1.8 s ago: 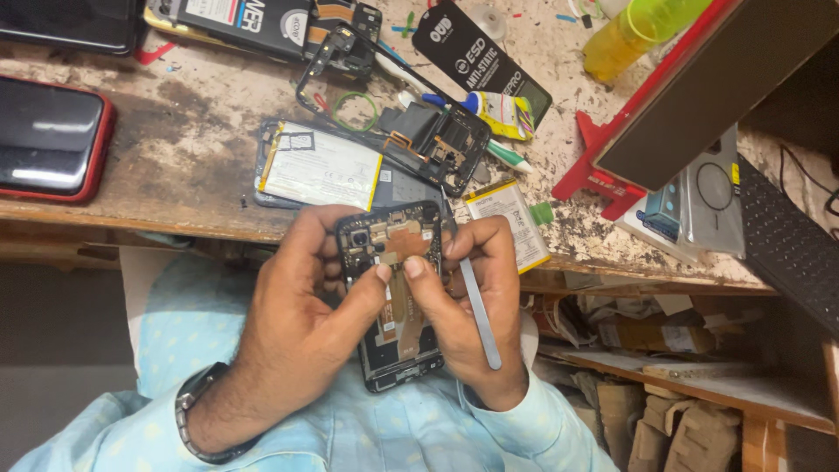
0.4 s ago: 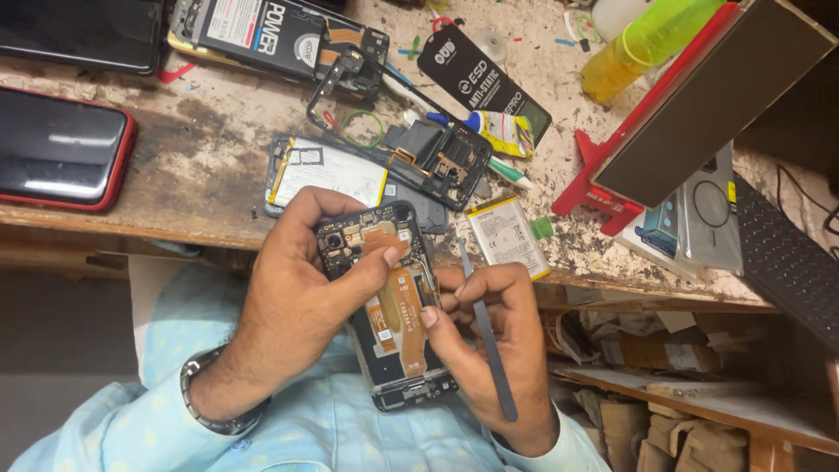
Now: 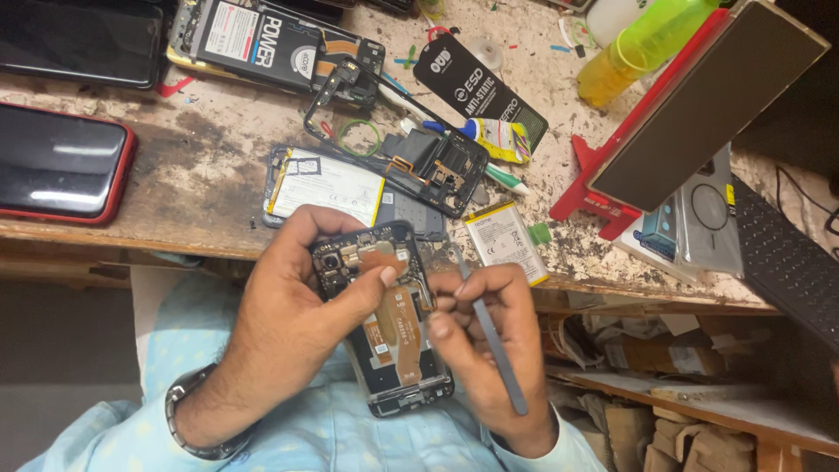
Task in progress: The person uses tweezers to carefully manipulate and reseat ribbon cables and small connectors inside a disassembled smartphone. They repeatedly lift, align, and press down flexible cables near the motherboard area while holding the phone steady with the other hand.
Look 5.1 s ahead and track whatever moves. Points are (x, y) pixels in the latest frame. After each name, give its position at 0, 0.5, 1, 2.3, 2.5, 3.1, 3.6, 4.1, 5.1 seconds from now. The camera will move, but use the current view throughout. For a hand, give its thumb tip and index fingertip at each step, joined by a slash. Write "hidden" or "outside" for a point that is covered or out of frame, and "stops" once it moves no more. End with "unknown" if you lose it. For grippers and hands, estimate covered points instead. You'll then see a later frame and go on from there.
disassembled smartphone with orange ribbon cables: (384, 319) (394, 330) (391, 333) (403, 311) (402, 320) (413, 319) (409, 320) (408, 329) (404, 328)
black tweezers: (492, 336) (494, 289) (501, 281) (515, 327) (512, 323) (507, 343) (471, 346) (469, 355) (457, 353)
left hand: (384, 276)/(365, 238) (408, 303)/(389, 260) (407, 303)/(389, 265) (394, 267)/(371, 234) (390, 285)/(385, 234) (388, 280)/(392, 238) (387, 285)/(388, 248) (387, 305)/(388, 254) (381, 299)/(386, 259)
right hand: (436, 320)/(463, 287) (439, 268)/(471, 244) (442, 270)/(468, 242) (454, 313)/(490, 282) (453, 315)/(486, 283) (451, 319)/(487, 311) (445, 332)/(452, 323) (440, 338)/(452, 335) (426, 318)/(441, 333)

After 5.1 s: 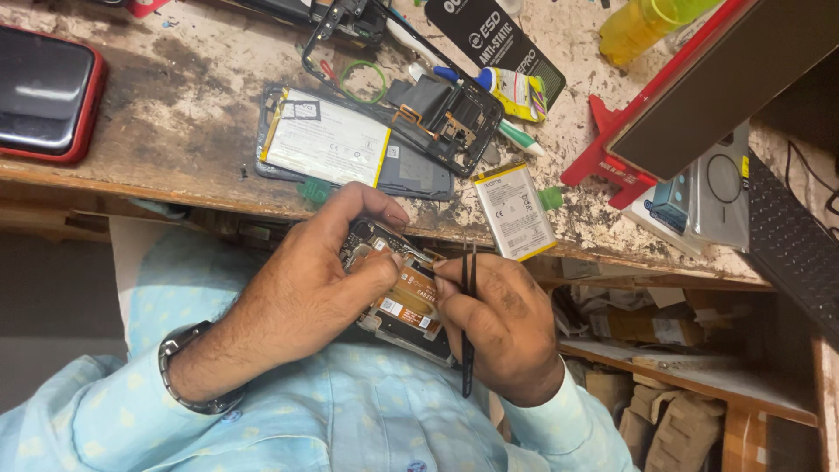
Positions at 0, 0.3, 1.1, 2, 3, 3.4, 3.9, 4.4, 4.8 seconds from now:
disassembled smartphone with orange ribbon cables: (412, 292) (407, 297) (400, 300) (402, 306) (404, 305) (408, 309) stops
black tweezers: (468, 320) (463, 323) (454, 341) (462, 344) (448, 324) (477, 315) (472, 316) (465, 321) (479, 323)
left hand: (388, 260)/(394, 218) (396, 277)/(398, 226) (389, 275)/(380, 241) (397, 283)/(381, 247) (403, 284)/(387, 249) (394, 286)/(382, 249) (407, 295)/(387, 254) (396, 297)/(388, 251) (394, 292)/(381, 256)
right hand: (435, 282)/(452, 298) (430, 295)/(445, 307) (420, 320)/(436, 328) (420, 331)/(433, 327) (419, 294)/(428, 285) (425, 297)/(455, 280) (430, 291)/(454, 283) (425, 297)/(448, 289) (428, 308)/(456, 286)

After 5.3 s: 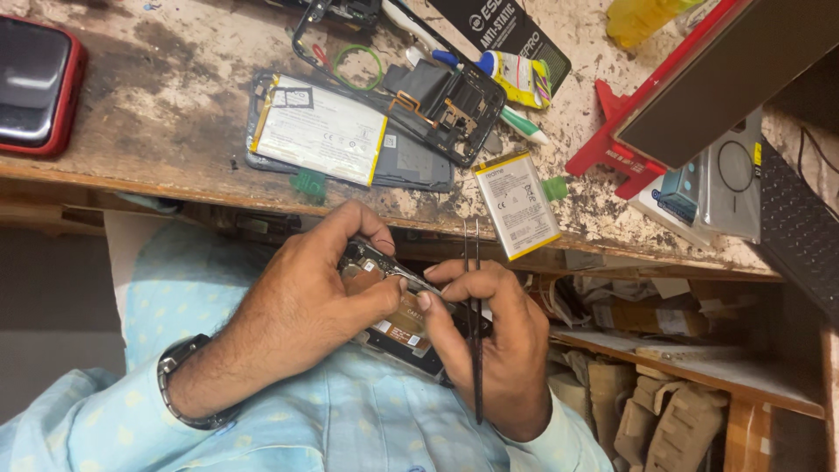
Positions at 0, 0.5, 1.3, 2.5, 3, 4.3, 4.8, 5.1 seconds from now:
black tweezers: (475, 321) (472, 323) (473, 328) (485, 352) (482, 351) (469, 344) (460, 342) (488, 331)
left hand: (392, 287)/(379, 249) (387, 290)/(374, 251) (392, 288)/(379, 257) (388, 316)/(372, 296) (394, 318)/(377, 302) (400, 324)/(383, 304) (392, 319)/(403, 299) (383, 312)/(394, 296)
right hand: (426, 297)/(454, 287) (422, 307)/(449, 290) (428, 306)/(458, 297) (416, 332)/(466, 326) (421, 320)/(460, 321) (421, 319)/(430, 300) (422, 320)/(421, 307) (426, 318)/(449, 287)

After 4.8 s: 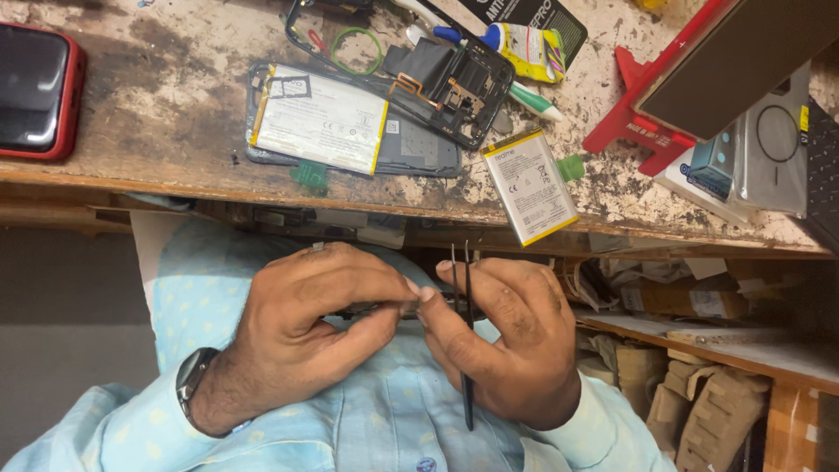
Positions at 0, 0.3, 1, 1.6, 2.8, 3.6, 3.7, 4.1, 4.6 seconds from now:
disassembled smartphone with orange ribbon cables: (412, 308) (408, 308) (408, 306) (405, 308) (393, 302) (396, 304) (398, 302) (397, 309) (399, 302)
black tweezers: (465, 337) (494, 325) (475, 328) (483, 329) (465, 322) (481, 325) (490, 325) (486, 314) (508, 313)
left hand: (394, 314)/(404, 293) (386, 307)/(395, 291) (388, 303)/(396, 282) (385, 303)/(392, 284) (389, 298)/(376, 255) (383, 299)/(369, 249) (383, 299)/(366, 249) (382, 289)/(369, 246) (391, 290)/(389, 215)
right hand: (428, 314)/(422, 302) (430, 312)/(451, 281) (428, 304)/(432, 287) (427, 309)/(436, 284) (415, 305)/(419, 281) (420, 315)/(436, 273) (428, 311)/(440, 270) (422, 320)/(422, 270) (441, 297)/(441, 266)

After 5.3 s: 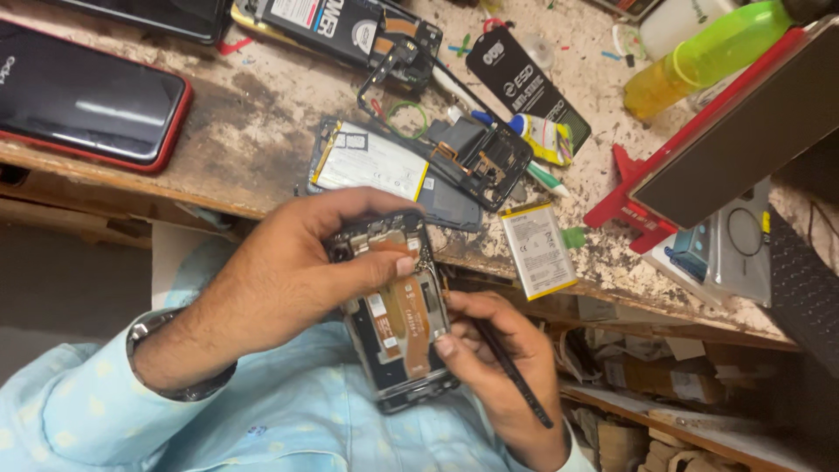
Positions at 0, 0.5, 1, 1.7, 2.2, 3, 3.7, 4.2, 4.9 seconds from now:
disassembled smartphone with orange ribbon cables: (393, 311) (390, 336) (395, 344) (399, 347) stops
black tweezers: (502, 354) (531, 336) (519, 296) (534, 290) (521, 301) (546, 293) (527, 329) (519, 328) (519, 328)
left hand: (400, 268)/(417, 225) (416, 282)/(414, 245) (432, 296)/(427, 245) (433, 301)/(429, 252) (435, 302)/(432, 251) (438, 301)/(430, 252) (430, 294)/(426, 253) (435, 302)/(442, 250) (443, 307)/(439, 289)
right hand: (443, 346)/(448, 304) (478, 304)/(478, 265) (455, 264)/(450, 246) (472, 273)/(459, 256) (468, 280)/(462, 261) (503, 268)/(482, 253) (471, 305)/(477, 286) (462, 307)/(470, 285) (461, 305)/(468, 285)

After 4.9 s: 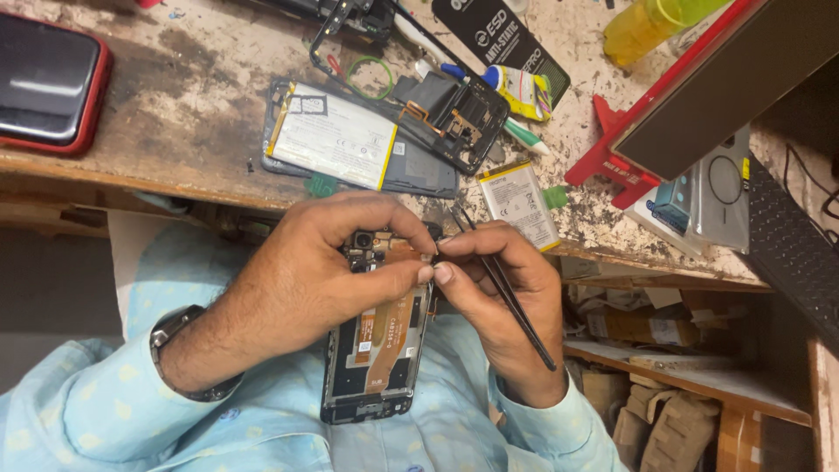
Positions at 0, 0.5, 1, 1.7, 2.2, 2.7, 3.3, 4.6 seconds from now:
disassembled smartphone with orange ribbon cables: (379, 323) (381, 317) (386, 320) (390, 319) (395, 320) (394, 318) (395, 316) (389, 312)
left hand: (423, 274)/(418, 254) (425, 261)/(419, 247) (428, 264)/(420, 253) (421, 268)/(413, 254) (420, 275)/(417, 261) (429, 253)/(425, 245) (437, 268)/(438, 258) (419, 286)/(430, 266)
right hand: (444, 270)/(450, 248) (447, 267)/(454, 243) (444, 289)/(465, 262) (443, 291)/(465, 258) (445, 292)/(468, 260) (438, 303)/(465, 262) (438, 283)/(456, 271) (452, 277)/(460, 262)

